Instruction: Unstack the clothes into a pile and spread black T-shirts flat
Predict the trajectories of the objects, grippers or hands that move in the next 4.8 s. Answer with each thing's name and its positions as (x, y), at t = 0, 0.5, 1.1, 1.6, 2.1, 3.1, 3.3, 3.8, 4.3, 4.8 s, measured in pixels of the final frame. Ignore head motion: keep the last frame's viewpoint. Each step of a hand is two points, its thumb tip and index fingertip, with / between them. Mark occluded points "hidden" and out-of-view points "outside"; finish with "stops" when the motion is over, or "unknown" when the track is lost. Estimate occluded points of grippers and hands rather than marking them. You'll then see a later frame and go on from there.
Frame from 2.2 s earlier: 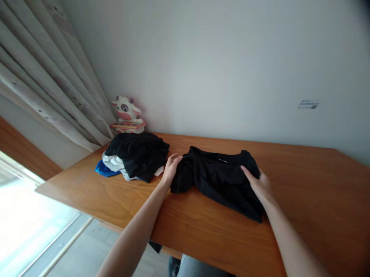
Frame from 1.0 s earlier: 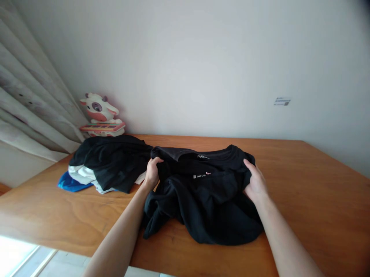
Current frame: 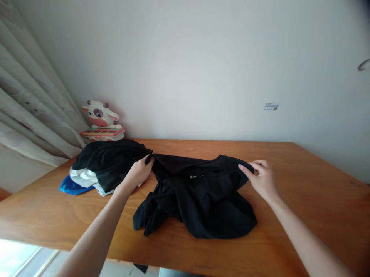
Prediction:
black T-shirt with white and pink print: (198, 194) (201, 208) (198, 179) (198, 181) (199, 183) (204, 183) (203, 183) (205, 187) (205, 189) (206, 190)
left hand: (157, 159)/(155, 166) (150, 180)/(150, 183) (185, 174)/(183, 172) (182, 180)/(184, 173) (188, 203)/(193, 189) (191, 204)/(199, 188) (192, 206)/(200, 189) (182, 171)/(181, 172) (183, 178)/(181, 186) (176, 177)/(172, 168)
right hand: (242, 165)/(243, 167) (273, 196)/(275, 191) (216, 178)/(218, 172) (227, 180)/(227, 176) (230, 180)/(224, 197) (233, 168)/(232, 165) (231, 172)/(236, 167) (225, 172)/(222, 169) (222, 176)/(221, 172) (222, 176)/(221, 172)

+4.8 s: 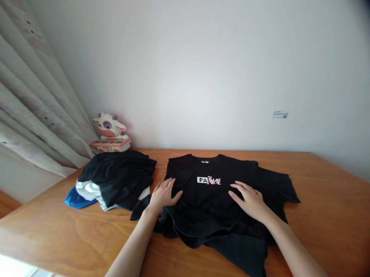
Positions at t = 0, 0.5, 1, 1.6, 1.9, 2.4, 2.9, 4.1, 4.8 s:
black T-shirt with white and pink print: (213, 206) (213, 206) (213, 206) (216, 207) (217, 206) (214, 205) (212, 204) (206, 187) (213, 194)
left hand: (180, 191)/(176, 180) (157, 172)/(161, 172) (160, 171)/(163, 166) (186, 193)/(184, 184) (187, 172)/(190, 168) (184, 162)/(188, 160) (185, 187)/(185, 186) (168, 188)/(176, 178) (176, 190)/(184, 189)
right hand: (230, 191)/(229, 186) (230, 191)/(229, 186) (230, 191)/(230, 186) (230, 191)/(229, 186) (230, 190)/(229, 186) (230, 189)/(229, 185) (231, 189)/(230, 186) (235, 189)/(232, 187) (275, 183)/(288, 190)

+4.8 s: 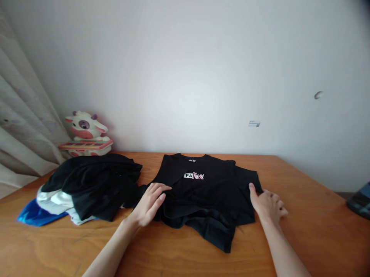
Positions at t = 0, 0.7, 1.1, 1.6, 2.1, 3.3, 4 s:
black T-shirt with white and pink print: (199, 197) (196, 196) (194, 197) (195, 197) (195, 195) (195, 210) (197, 208)
left hand: (164, 195)/(172, 193) (171, 202)/(176, 198) (171, 202)/(175, 198) (167, 228)/(173, 198) (147, 209)/(151, 204) (154, 194)/(156, 191) (172, 198)/(168, 182)
right hand: (252, 183)/(261, 189) (224, 184)/(222, 170) (220, 189)/(219, 183) (216, 198)/(218, 201) (224, 219)/(225, 217) (246, 206)/(252, 220) (220, 198)/(223, 184)

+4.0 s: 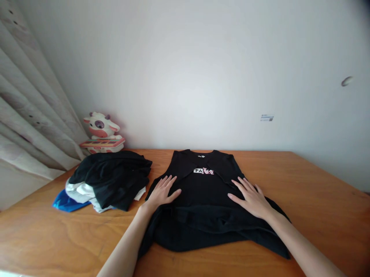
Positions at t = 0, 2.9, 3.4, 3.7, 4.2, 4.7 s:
black T-shirt with white and pink print: (205, 202) (206, 233) (213, 227) (210, 213) (205, 218) (204, 216)
left hand: (181, 192)/(177, 177) (158, 192)/(150, 191) (157, 181)/(146, 183) (150, 161)/(143, 161) (186, 189)/(183, 181) (204, 187)/(202, 179)
right hand: (228, 194)/(231, 180) (283, 207)/(284, 207) (286, 194)/(284, 191) (267, 165)/(265, 165) (248, 183)/(252, 188) (209, 179)/(208, 172)

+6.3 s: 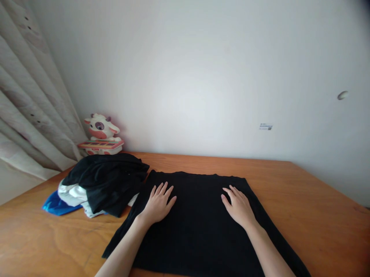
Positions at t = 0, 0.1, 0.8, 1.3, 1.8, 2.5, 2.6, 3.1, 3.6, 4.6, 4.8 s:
black T-shirt with white and pink print: (198, 224) (198, 224) (198, 224) (198, 224) (222, 210) (226, 207) (227, 207) (243, 210) (261, 208) (293, 204) (294, 203)
right hand: (223, 195)/(224, 189) (223, 195)/(223, 189) (221, 196)/(220, 190) (205, 219)/(203, 195) (209, 200)/(220, 188) (204, 231)/(196, 198) (200, 229)/(194, 198) (206, 207)/(206, 190) unknown

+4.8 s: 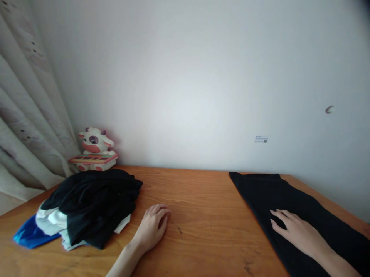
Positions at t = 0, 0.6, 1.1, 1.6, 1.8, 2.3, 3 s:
black T-shirt with white and pink print: (299, 225) (256, 206) stops
black T-shirt with red print: (88, 186) (88, 186) (88, 186) (88, 186) (88, 186) (97, 188) (195, 215)
left hand: (165, 216)/(171, 215) (167, 222)/(174, 218) (172, 228)/(174, 223) (129, 190)/(127, 187) (105, 181)/(97, 176) (92, 179)/(84, 176) (188, 223)/(188, 206)
right hand: (272, 221)/(269, 214) (205, 217)/(210, 220) (205, 222)/(220, 235) (204, 224)/(213, 233) (205, 223)/(211, 230) (203, 224)/(209, 232) (219, 209)/(220, 207)

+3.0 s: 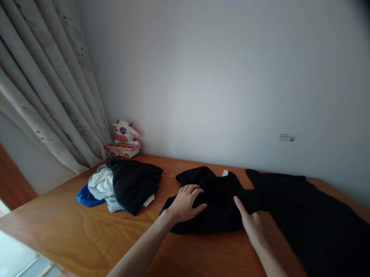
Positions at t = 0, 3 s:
black T-shirt with red print: (211, 202) (227, 215)
left hand: (205, 206)/(205, 192) (196, 197)/(194, 196)
right hand: (235, 200)/(236, 199) (245, 204)/(245, 202)

